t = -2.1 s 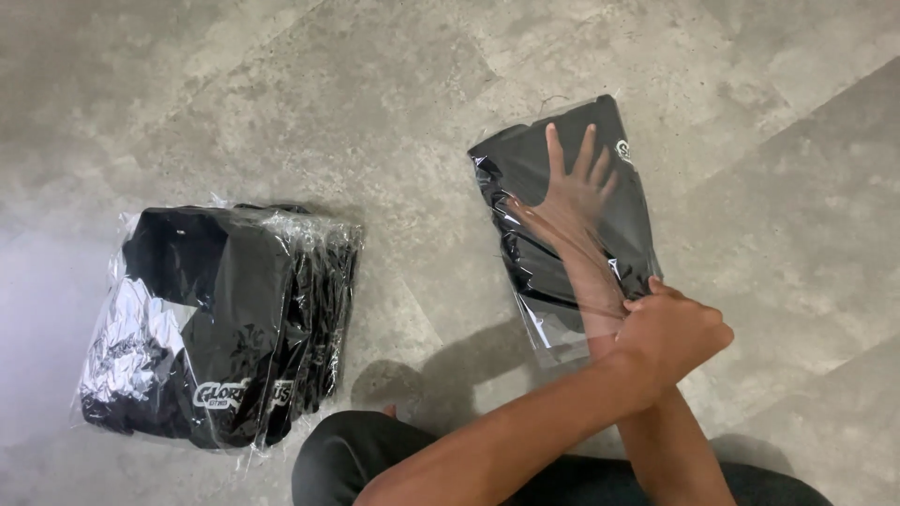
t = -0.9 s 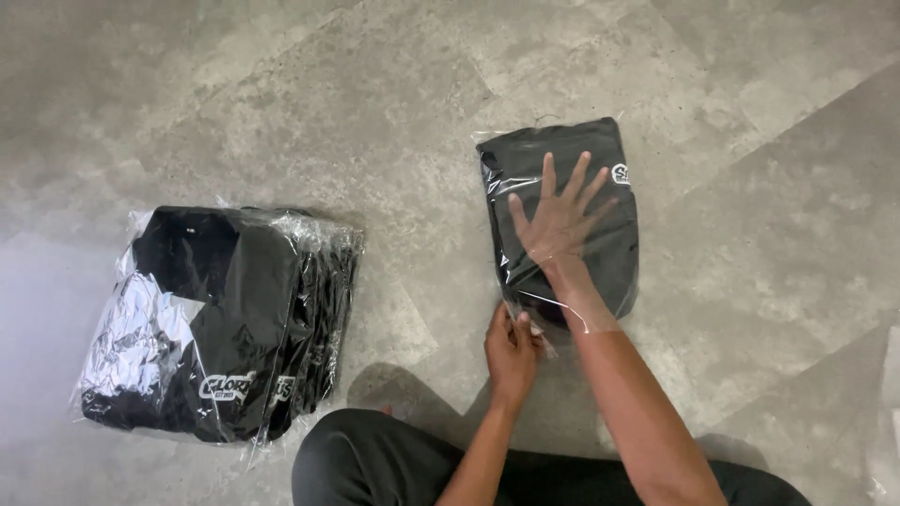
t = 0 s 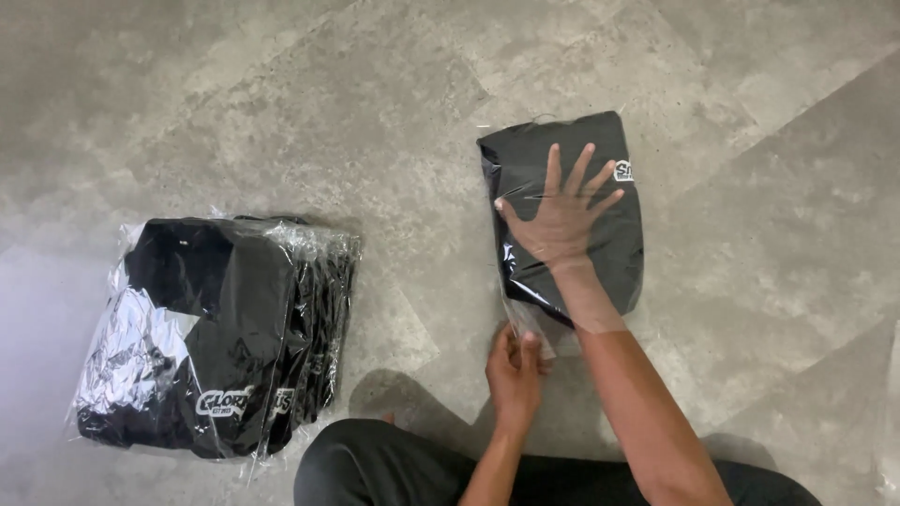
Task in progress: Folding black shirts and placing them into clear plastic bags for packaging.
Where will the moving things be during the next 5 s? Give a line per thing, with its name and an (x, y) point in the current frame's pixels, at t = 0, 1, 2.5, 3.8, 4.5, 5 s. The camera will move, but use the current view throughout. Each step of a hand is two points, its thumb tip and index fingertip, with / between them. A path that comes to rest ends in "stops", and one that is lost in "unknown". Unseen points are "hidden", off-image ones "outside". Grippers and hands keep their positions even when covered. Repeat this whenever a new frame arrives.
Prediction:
left hand: (531, 337)/(525, 324) (512, 345)/(485, 323) (559, 322)/(562, 310) (510, 353)/(517, 333) (500, 337)/(511, 328) (495, 330)/(488, 296)
right hand: (499, 205)/(556, 146) (643, 358)/(661, 341) (608, 317)/(609, 306) (646, 351)/(650, 348) (664, 353)/(660, 355) (533, 364)/(535, 361)

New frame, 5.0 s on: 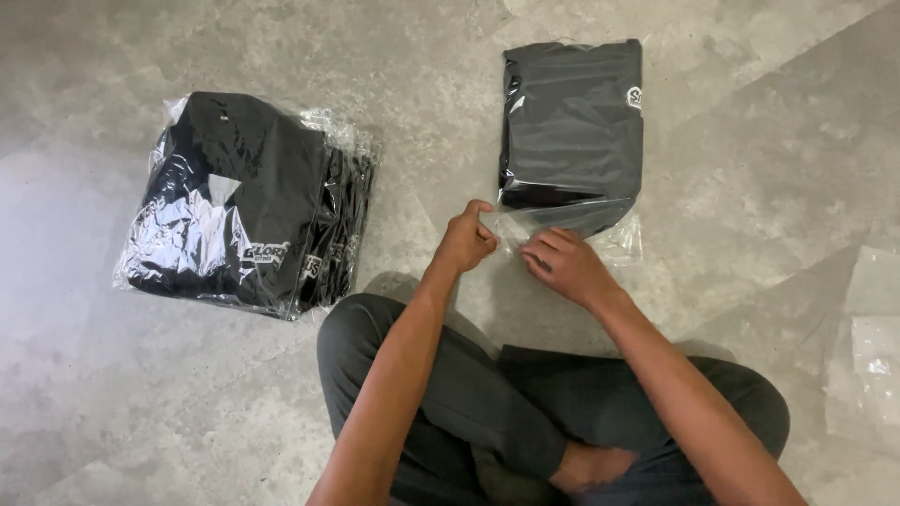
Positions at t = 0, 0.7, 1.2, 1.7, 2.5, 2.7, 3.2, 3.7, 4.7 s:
left hand: (492, 242)/(488, 213) (496, 240)/(481, 228) (485, 238)/(478, 220) (480, 242)/(479, 225) (477, 237)/(494, 227) (478, 245)/(488, 241) (492, 241)/(489, 238) (489, 215)/(487, 213) (493, 170)/(478, 151)
right hand: (524, 255)/(526, 253) (503, 246)/(508, 249) (551, 265)/(557, 266) (811, 301)/(831, 314) (638, 267)/(626, 260) (624, 260)/(619, 259) (621, 258)/(628, 260) (628, 240)/(626, 242) (645, 164)/(658, 154)

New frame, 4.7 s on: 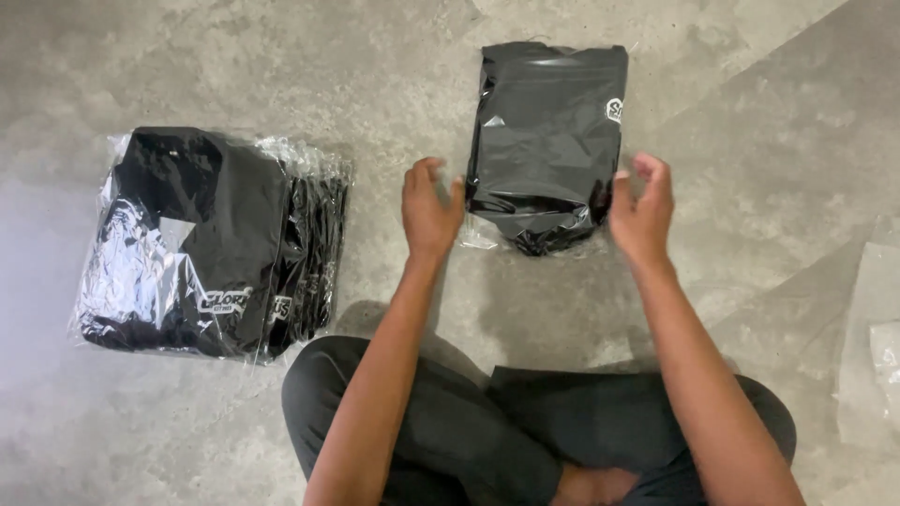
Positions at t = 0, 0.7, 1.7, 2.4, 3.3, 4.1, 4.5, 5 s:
black shirt in clear plastic bag: (548, 148) (551, 142) (569, 224) (556, 217) (554, 217) (501, 285) (396, 401) (240, 492)
left hand: (459, 182)/(442, 163) (528, 182)/(527, 144) (488, 174)/(501, 185) (530, 209)/(532, 169) (531, 208)/(531, 170) (440, 239)/(422, 251) (315, 372)/(291, 369) (192, 492)/(186, 477)
right hand: (623, 168)/(637, 155) (582, 165)/(610, 131) (637, 241)/(644, 241) (563, 223)/(587, 178) (561, 223)/(580, 181) (552, 272)/(549, 282) (462, 386)/(465, 374) outside/(292, 500)

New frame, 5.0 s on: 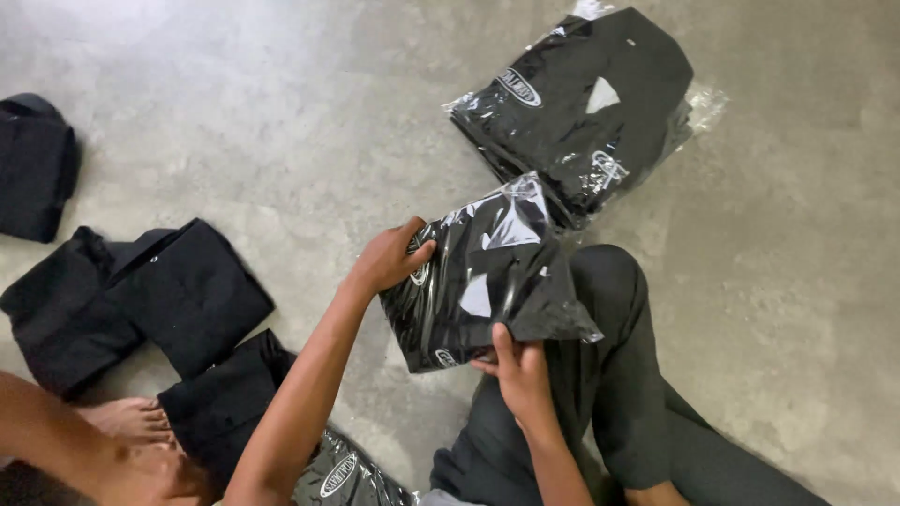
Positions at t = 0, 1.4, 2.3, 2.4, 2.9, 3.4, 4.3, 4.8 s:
black shirt in clear plastic bag: (478, 281) (415, 208) (474, 216) stops
left hand: (428, 247)/(419, 232) (410, 209)/(400, 175) (779, 414)/(813, 404) outside/(850, 503) outside outside outside outside
right hand: (497, 333)/(497, 321) (419, 241)/(439, 203) (769, 404)/(755, 386) (784, 487)/(789, 476) outside outside outside outside

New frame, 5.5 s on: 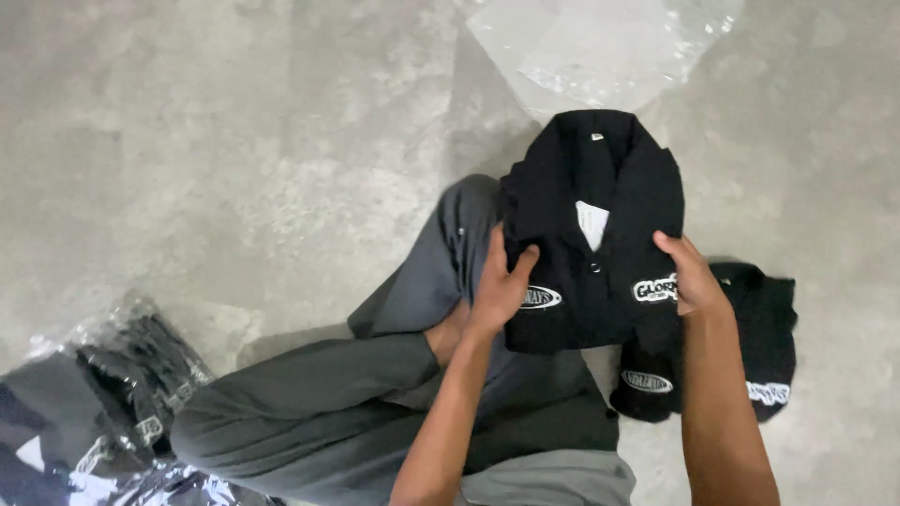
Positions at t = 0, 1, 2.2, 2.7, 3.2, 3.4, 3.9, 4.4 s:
folded black collared shirt: (593, 235) (321, 179) (295, 181) stops
clear plastic bag: (598, 42) (598, 42) (671, 78) (570, 41) (320, 119) (282, 153) (262, 166) (253, 193)
left hand: (535, 247)/(523, 216) (286, 206)/(271, 197) (599, 145)/(573, 126) (498, 94)/(500, 84) (288, 203)/(281, 188) (280, 249)/(274, 241) (313, 238)/(313, 244) (259, 248)/(261, 234)
right hand: (664, 240)/(653, 230) (405, 128)/(414, 137) (680, 126)/(708, 138) (594, 99)/(599, 110) (388, 133)/(398, 119) (372, 142)/(381, 143) (309, 193)/(302, 188) (309, 180)/(270, 176)

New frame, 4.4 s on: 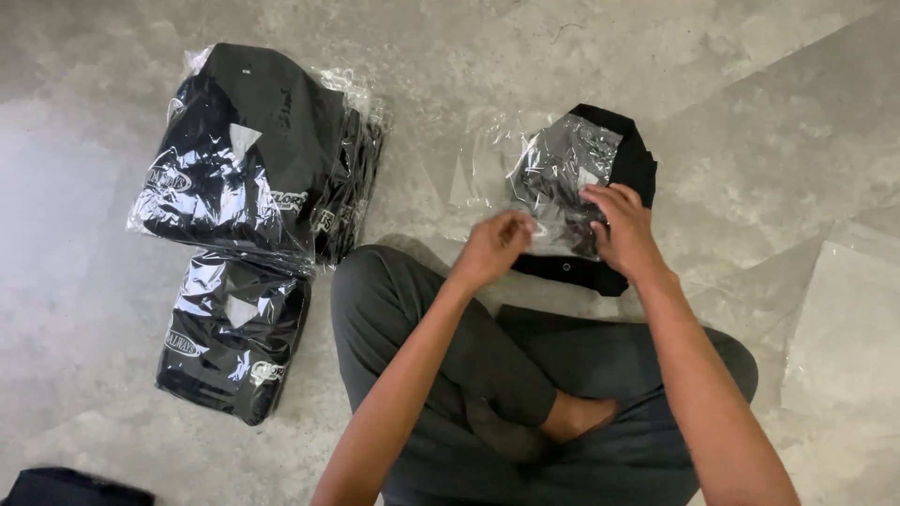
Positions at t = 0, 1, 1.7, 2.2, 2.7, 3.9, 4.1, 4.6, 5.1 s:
clear plastic bag: (537, 180) (519, 200) (518, 179) (515, 175) (513, 171) (508, 183) (503, 187) (494, 200) (511, 207)
left hand: (525, 233)/(532, 224) (501, 209)/(471, 184) (518, 201)/(524, 179) (523, 204)/(526, 177) (514, 206)/(524, 175) (515, 208)/(518, 173) (514, 220)/(519, 181) (519, 183)/(514, 148) (524, 189)/(521, 155)
right hand: (594, 225)/(579, 195) (517, 311)/(555, 262) (507, 262)/(517, 255) (509, 257)/(516, 258) (516, 253)/(520, 259) (627, 191)/(621, 187) (541, 162)/(560, 156) (549, 173)/(550, 177) (607, 169)/(603, 171)

